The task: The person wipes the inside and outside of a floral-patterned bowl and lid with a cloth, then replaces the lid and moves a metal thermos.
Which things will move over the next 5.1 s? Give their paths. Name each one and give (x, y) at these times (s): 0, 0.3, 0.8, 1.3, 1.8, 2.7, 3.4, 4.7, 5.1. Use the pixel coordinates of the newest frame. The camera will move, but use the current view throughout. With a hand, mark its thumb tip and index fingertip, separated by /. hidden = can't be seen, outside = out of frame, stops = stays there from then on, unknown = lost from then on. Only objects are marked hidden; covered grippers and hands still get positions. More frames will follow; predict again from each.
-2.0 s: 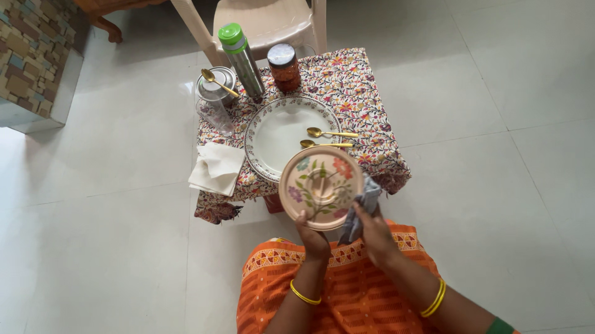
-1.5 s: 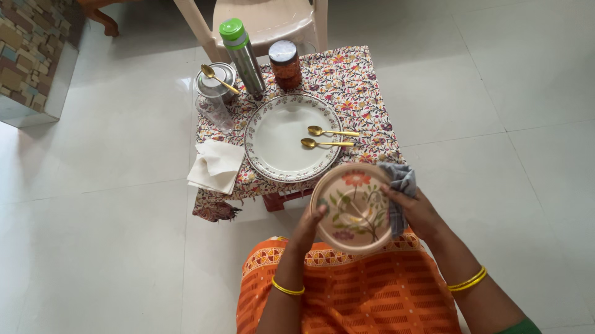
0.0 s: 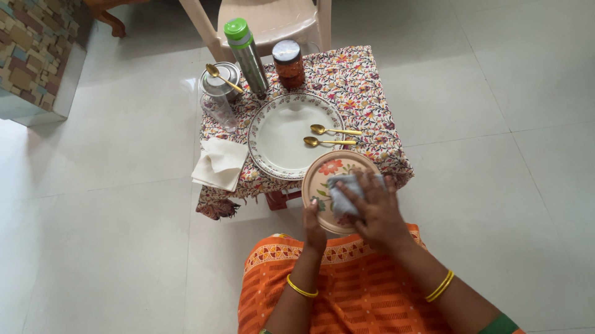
beige floral lidded bowl: (340, 191) (342, 193) (331, 188) (338, 185) (352, 213) (353, 202) (339, 193) (350, 195) (346, 196)
grey-blue checked cloth: (346, 194) (344, 198) (369, 181) (390, 187) (388, 173) (370, 177) (339, 196) (384, 165) (352, 186)
left hand: (312, 203)/(325, 201) (314, 205)/(329, 198) (299, 201)/(312, 193) (312, 209)/(324, 202) (304, 200)/(328, 198) (325, 202)/(330, 187) (309, 200)/(313, 183) (317, 201)/(319, 183) (314, 202)/(316, 181)
right hand: (347, 215)/(342, 183) (347, 219)/(340, 186) (372, 193)/(375, 167) (363, 198)/(359, 190) (381, 189)/(373, 193) (364, 194)/(375, 163) (340, 215)/(337, 185) (388, 186)/(382, 168) (337, 232)/(340, 188)

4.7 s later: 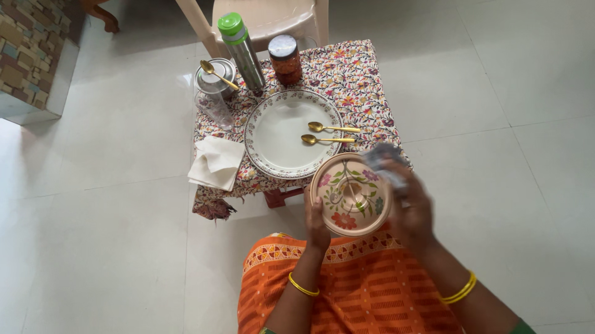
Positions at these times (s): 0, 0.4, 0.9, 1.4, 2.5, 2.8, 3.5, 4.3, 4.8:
beige floral lidded bowl: (351, 194) (347, 195) (342, 192) (345, 187) (363, 203) (351, 196) (358, 198) (368, 191) (376, 174)
grey-blue checked cloth: (386, 164) (353, 185) (342, 196) (344, 212) (350, 193) (343, 199) (360, 201) (338, 181) (356, 196)
left hand: (317, 200)/(319, 181) (314, 201)/(316, 180) (307, 201)/(316, 188) (308, 197)/(318, 186) (328, 208)/(332, 185) (315, 200)/(321, 181) (321, 198)/(331, 180) (354, 200)/(349, 172) (379, 219)/(366, 189)
right hand: (390, 185)/(383, 167) (338, 231)/(340, 187) (344, 235)/(335, 205) (367, 200)/(355, 194) (345, 211)/(342, 180) (347, 210)/(346, 177) (385, 179)/(370, 182) (397, 177)/(384, 173) (417, 174)/(398, 167)

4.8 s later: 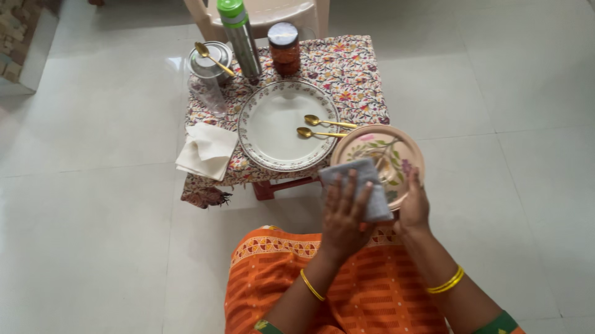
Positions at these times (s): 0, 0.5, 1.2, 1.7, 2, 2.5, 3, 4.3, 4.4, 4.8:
beige floral lidded bowl: (377, 168) (387, 165) (349, 203) (364, 193) (365, 193) (353, 188) (366, 195) (336, 181) (347, 184) (337, 180)
grey-blue checked cloth: (357, 189) (333, 180) (363, 170) (388, 161) (405, 155) (367, 177) (361, 177) (360, 174) (386, 170) (376, 186)
left hand: (379, 213)/(369, 183) (335, 190)/(334, 176) (323, 195)/(338, 187) (326, 189)/(343, 185) (334, 191)/(344, 190) (327, 190)/(333, 182) (338, 193)/(343, 177) (303, 188)/(317, 178) (313, 191)/(324, 179) (304, 194)/(318, 184)
right hand: (419, 170)/(399, 163) (429, 167)/(409, 159) (383, 180)/(365, 180) (394, 173)/(384, 175) (407, 166)/(410, 152) (357, 202)/(359, 178) (358, 194)/(360, 168) (361, 193)/(365, 163) (389, 177)/(394, 153) (374, 187)/(371, 178)

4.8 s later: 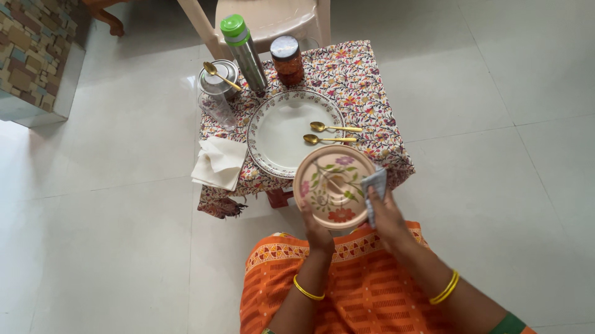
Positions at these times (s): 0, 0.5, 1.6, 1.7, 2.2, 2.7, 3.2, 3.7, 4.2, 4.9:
beige floral lidded bowl: (336, 186) (357, 178) (354, 199) (353, 203) (338, 185) (345, 207) (312, 179) (342, 189) (338, 181) (371, 142)
grey-blue checked cloth: (375, 189) (400, 168) (386, 171) (383, 174) (377, 191) (376, 181) (361, 189) hidden hidden (337, 184)
left hand: (304, 202)/(317, 191) (316, 196)/(335, 190) (314, 194)/(329, 197) (318, 196)/(332, 200) (308, 200)/(321, 191) (311, 198)/(326, 197) (287, 196)/(294, 184) (308, 190)/(327, 179) (311, 185)/(323, 181) (327, 175)/(322, 170)
right hand: (372, 190)/(369, 182) (391, 175)/(387, 165) (384, 182)/(376, 174) (381, 185)/(373, 179) (366, 199)/(358, 197) (376, 195)/(369, 188) (356, 206)/(353, 193) (356, 206)/(356, 184) (381, 185)/(367, 179) (392, 149)/(380, 151)

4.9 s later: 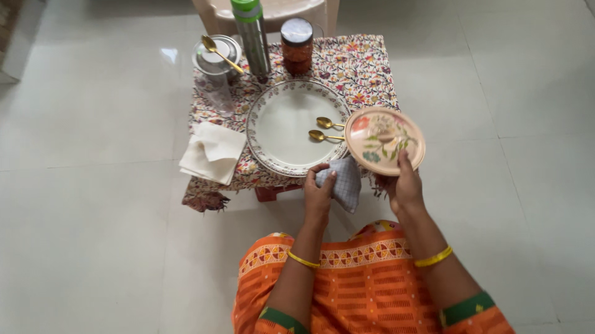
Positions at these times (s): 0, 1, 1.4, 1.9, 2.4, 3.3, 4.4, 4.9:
beige floral lidded bowl: (385, 141) (365, 76) stops
grey-blue checked cloth: (343, 182) (331, 170) (330, 175) (343, 167) (384, 161) (354, 159) stops
gold spoon: (330, 137) (330, 137) (330, 137) (330, 137) (330, 137) (330, 137) (340, 142) (373, 89)
left hand: (334, 172)/(328, 165) (327, 176)/(328, 163) (320, 176)/(318, 164) (332, 171)/(324, 156) (329, 180)/(328, 180) (322, 174)/(327, 174) (312, 164)/(310, 155) (301, 160)/(296, 147)
right hand: (405, 151)/(390, 151) (375, 127)/(379, 125) (369, 144)/(375, 144) (341, 177)/(338, 164) (389, 157)/(390, 147) (359, 157)/(361, 143) (369, 148)/(369, 152) (395, 110)/(393, 115)

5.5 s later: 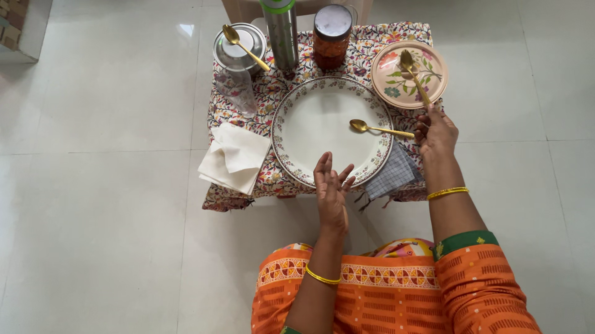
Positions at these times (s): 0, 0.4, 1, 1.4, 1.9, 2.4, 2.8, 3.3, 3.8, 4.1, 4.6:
steel thermos with green cap: (282, 31) (282, 31) (282, 31) (282, 31) (282, 31) (282, 31) (282, 31) (274, 57) (280, 53) (334, 94) (361, 193)
left hand: (332, 171)/(326, 154) (325, 172)/(315, 153) (275, 182)/(289, 158) (274, 184)/(289, 163) (312, 178)/(273, 157) (312, 172)/(263, 158) (283, 178)/(254, 160) (286, 181)/(265, 153) (285, 181)/(267, 151) (299, 179)/(257, 159) (349, 220)/(327, 195)
right hand: (432, 105)/(428, 111) (433, 105)/(461, 103) (324, 194)/(324, 181) (327, 193)/(327, 183) (334, 184)/(368, 135) (346, 176)/(388, 135) (318, 172)/(348, 123) (267, 60)/(287, 25) (274, 40)/(287, 30) (340, 100)/(384, 57) (393, 182)/(382, 168)

